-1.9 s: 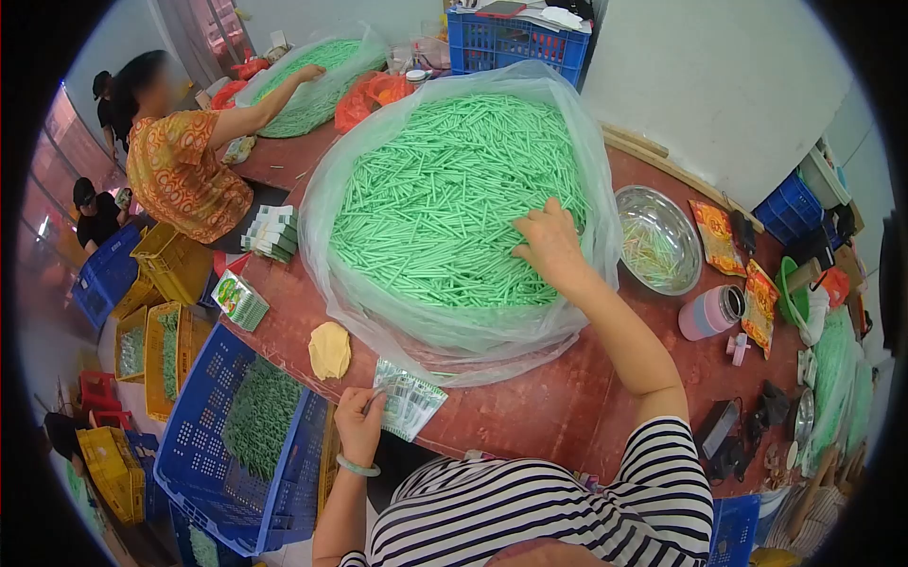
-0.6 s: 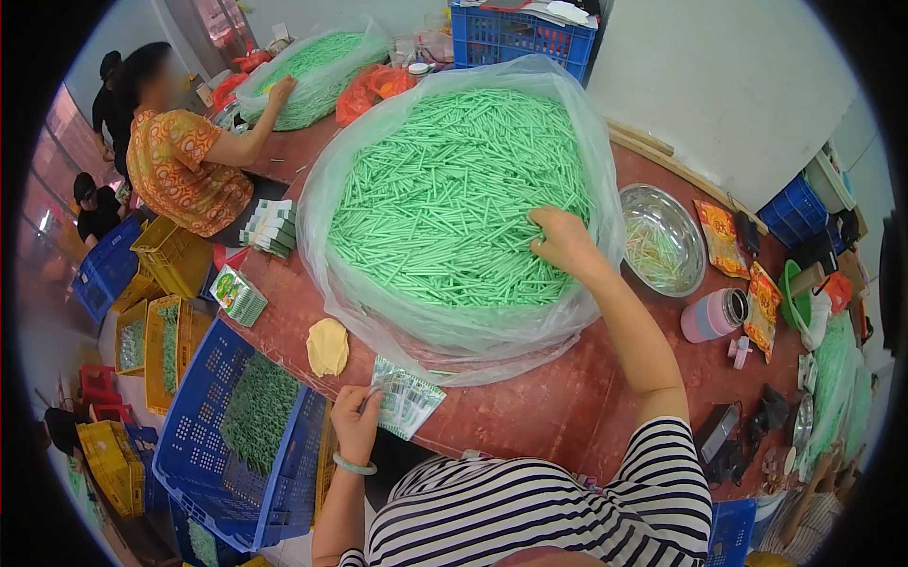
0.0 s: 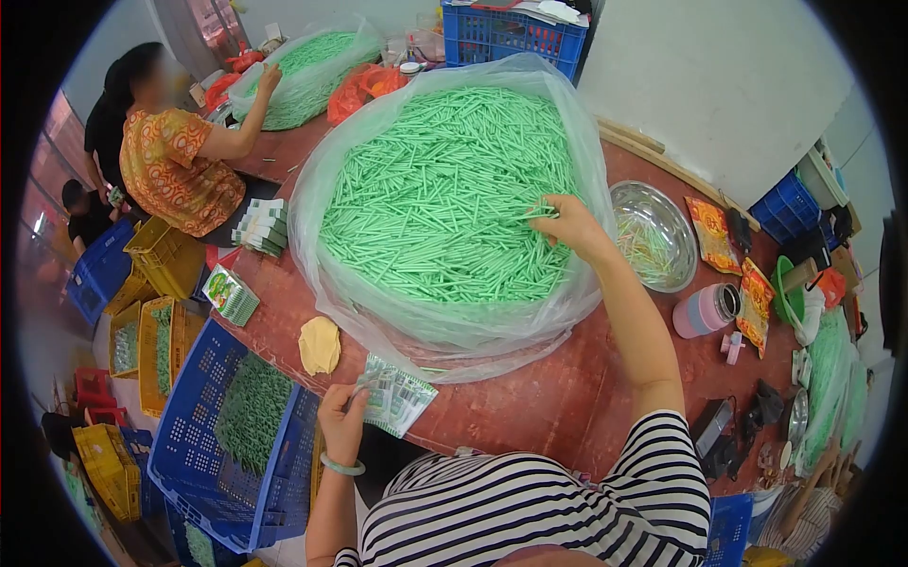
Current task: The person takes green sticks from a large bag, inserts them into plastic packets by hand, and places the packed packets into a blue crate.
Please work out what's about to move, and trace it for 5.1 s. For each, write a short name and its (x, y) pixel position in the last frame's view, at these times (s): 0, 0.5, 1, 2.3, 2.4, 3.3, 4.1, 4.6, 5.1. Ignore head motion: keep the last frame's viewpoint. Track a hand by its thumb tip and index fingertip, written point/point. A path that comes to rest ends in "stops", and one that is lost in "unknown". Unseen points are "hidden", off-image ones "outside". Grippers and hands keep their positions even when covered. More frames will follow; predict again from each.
silver and green plastic packet: (396, 397) (384, 395) (380, 377) (441, 340) (441, 341) (455, 307) (498, 256) (517, 232) (518, 203)
bunch of green sticks: (541, 211) (538, 206) (549, 195) (527, 208) (528, 210) (539, 208) (562, 177) (549, 188) (523, 182)
left hand: (364, 395)/(363, 391) (364, 393)/(365, 392) (372, 368)/(381, 349) (439, 328)/(445, 316) (441, 328)/(446, 314) (449, 289)/(454, 281) (491, 247)/(498, 247) (516, 220)/(524, 211) (515, 189)/(520, 184)
right hand: (535, 224)/(532, 220) (525, 215)/(525, 206) (533, 202)/(532, 197) (531, 221)/(530, 203) (529, 222)/(528, 205) (525, 217)/(529, 210) (549, 182)/(544, 174) (535, 197)/(532, 188) (524, 208)/(508, 151)

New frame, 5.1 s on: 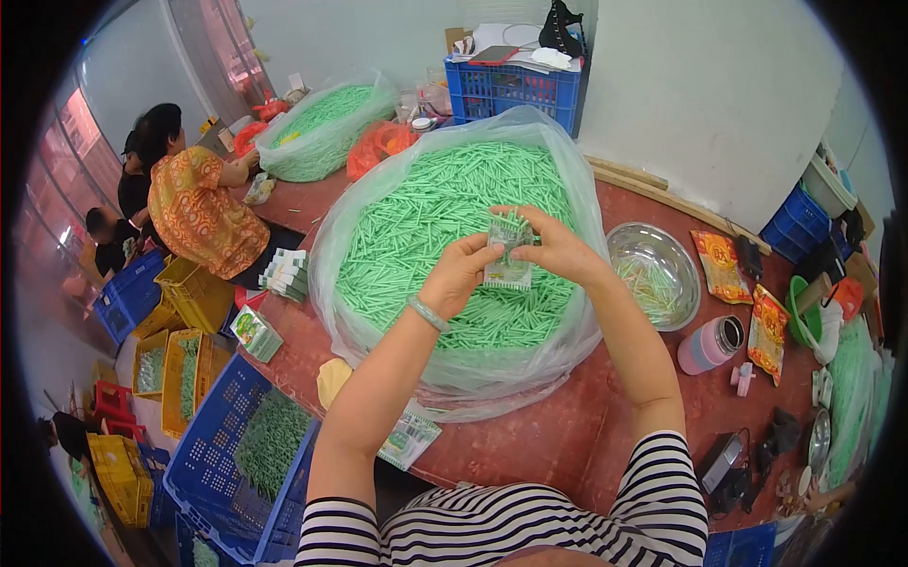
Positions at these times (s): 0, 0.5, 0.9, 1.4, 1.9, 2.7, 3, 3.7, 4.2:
silver and green plastic packet: (508, 257) (498, 255) (493, 266) (496, 275) (437, 286) hidden hidden hidden hidden
bunch of green sticks: (509, 238) (498, 252) (493, 264) (496, 273) (437, 286) hidden hidden hidden hidden
left hand: (502, 245)/(508, 239) (485, 235)/(499, 233) (501, 272)/(504, 253) (498, 261)/(506, 257) (432, 282)/(440, 264) (261, 502)/(264, 498) (300, 526)/(299, 518) (292, 537)/(292, 531) (325, 442)/(321, 433)
right hand: (511, 262)/(495, 209) (507, 255)/(498, 201) (505, 235)/(497, 190) (482, 277)/(468, 211) (444, 288)/(428, 234) (412, 270)/(403, 241) (401, 267)/(397, 240) (484, 288)/(478, 264) (535, 285)/(536, 276)

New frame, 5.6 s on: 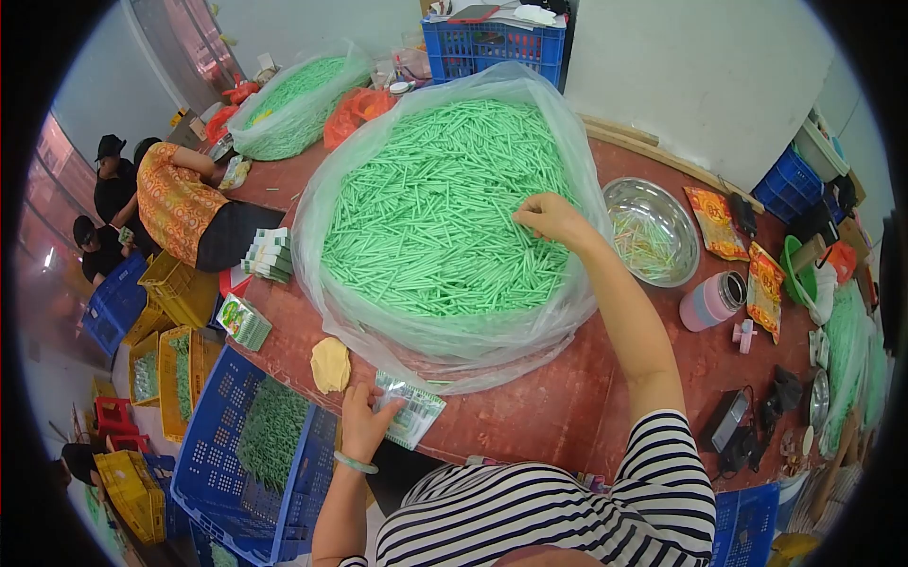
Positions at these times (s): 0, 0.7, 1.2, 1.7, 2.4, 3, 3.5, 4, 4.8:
silver and green plastic packet: (406, 411) (406, 411) (406, 411) (406, 411) (406, 411) (406, 411) (405, 411) (369, 408) (442, 354)
bunch of green sticks: hidden hidden hidden hidden (535, 224) (498, 268) (496, 272) (502, 267) (538, 226)
single green stick: hidden (529, 243) (652, 186) hidden hidden hidden hidden hidden hidden
left hand: (398, 406)/(378, 399) (384, 397)/(380, 393) (384, 400)/(381, 396) (395, 414)/(381, 401) (391, 413)/(379, 408) (388, 411)/(383, 406) (389, 410)/(384, 406) (362, 407)/(371, 390) (439, 343)/(442, 332)
right hand: (512, 220)/(524, 223) (526, 254)/(530, 250) (649, 186)/(652, 179) (515, 228)/(522, 215) (531, 239)/(530, 230) (510, 278)/(492, 273) (510, 279)/(500, 275) (512, 276)/(496, 268) (522, 238)/(522, 235)

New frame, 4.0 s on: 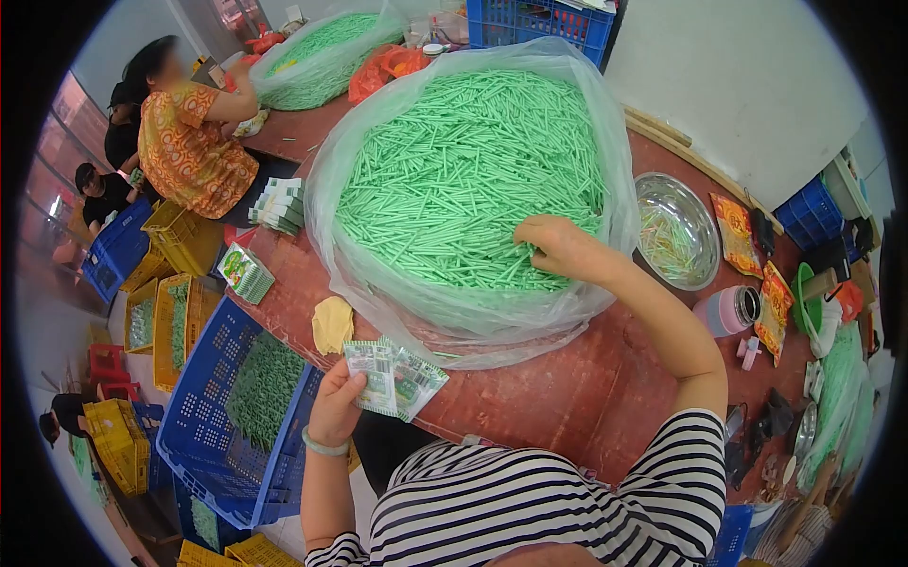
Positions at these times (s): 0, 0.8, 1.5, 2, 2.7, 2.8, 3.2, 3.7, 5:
silver and green plastic packet: (372, 377) (457, 329) (510, 278) (529, 262) (509, 223) (482, 233) (230, 371) hidden hidden
bunch of green sticks: (528, 244) (571, 207) (565, 205) (553, 214) (509, 223) (482, 233) (235, 368) hidden hidden
left hand: (365, 375)/(375, 358) (456, 316)/(461, 304) (498, 273)/(502, 272) (521, 222)/(538, 226) (507, 199)/(515, 196) (494, 227)/(496, 212) (234, 373)/(234, 369) (282, 480)/(279, 473) (390, 385)/(371, 370)
right hand: (536, 255)/(522, 244) (553, 217)/(553, 214) (548, 213)/(547, 205) (539, 226)/(537, 211) (529, 200)/(515, 166) (509, 208)/(489, 173) (399, 266)/(366, 230) (438, 195)/(430, 176) (485, 236)/(475, 219)

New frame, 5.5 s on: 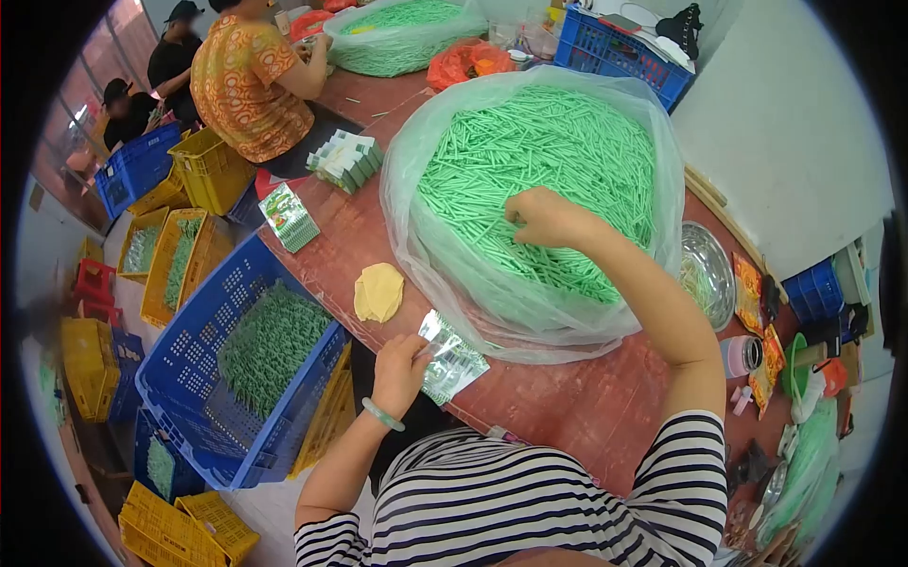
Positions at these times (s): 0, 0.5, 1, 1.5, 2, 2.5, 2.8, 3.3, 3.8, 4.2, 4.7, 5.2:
silver and green plastic packet: (448, 359) (425, 354) (453, 336) (515, 255) (510, 261) (532, 260) (542, 252) (568, 224) (562, 185) (530, 181) (511, 202) (543, 224)
bunch of green sticks: hidden (513, 217) (548, 191) (590, 188) (592, 197) (600, 201) (586, 215) (579, 216) (572, 185) (540, 184) (521, 204) (553, 226)
single green stick: hidden hidden hidden hidden hidden hidden hidden hidden hidden hidden (589, 204) (613, 174)
left hand: (430, 359)/(424, 352) (413, 347)/(428, 335) (450, 323)/(459, 313) (522, 238)/(521, 235) (517, 243)/(515, 246) (533, 246)/(537, 245) (545, 239)/(551, 233) (570, 189)/(580, 191) (575, 180)/(578, 172) (533, 178)/(546, 177) (510, 195)/(523, 193) (541, 210)/(553, 212)
right hand: (522, 236)/(519, 225) (522, 230)/(513, 215) (541, 206)/(535, 200) (578, 197)/(575, 189) (577, 204)/(576, 202) (586, 205)/(585, 201) (573, 217)/(571, 208) (582, 193)/(580, 168) (601, 149)/(590, 132) (584, 231)/(571, 206) (591, 216)/(582, 190) (613, 178)/(609, 138)

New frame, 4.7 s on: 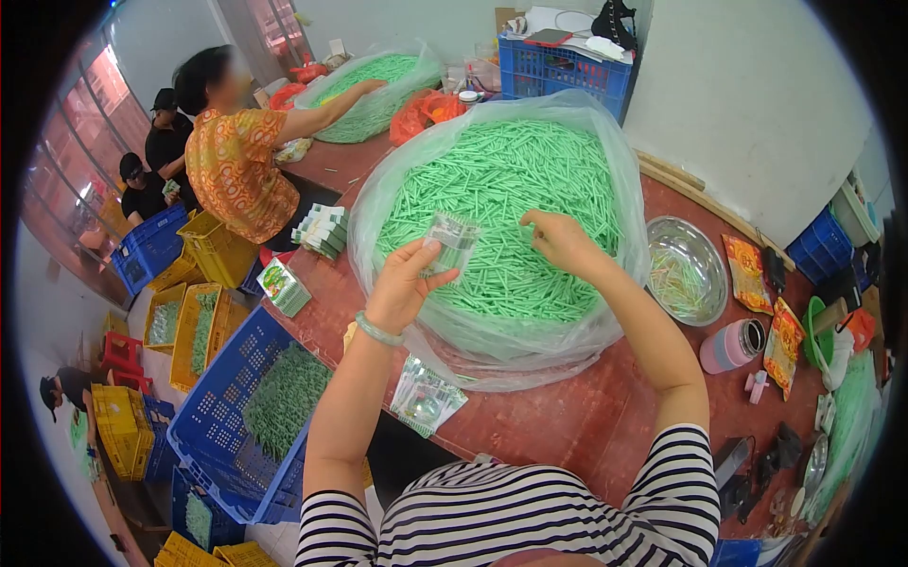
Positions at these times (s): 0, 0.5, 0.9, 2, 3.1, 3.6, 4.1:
silver and green plastic packet: (448, 247) (483, 260) (492, 262) (481, 264) hidden hidden hidden
bunch of green sticks: (448, 248) (483, 261) (492, 263) (481, 266) hidden hidden hidden
single green stick: (531, 230) (521, 199) (516, 206) hidden hidden hidden hidden
left hand: (435, 242)/(450, 237) (467, 249)/(482, 248) (473, 252)/(488, 251) (484, 268)/(490, 254) (293, 486)/(295, 482) (283, 462)/(281, 459) (408, 395)/(390, 384)
right hand: (535, 240)/(521, 218) (519, 203)/(512, 166) (518, 208)/(518, 162) (489, 247)/(474, 216) (447, 225)/(445, 208) (479, 236)/(469, 221) (471, 264)/(467, 250)

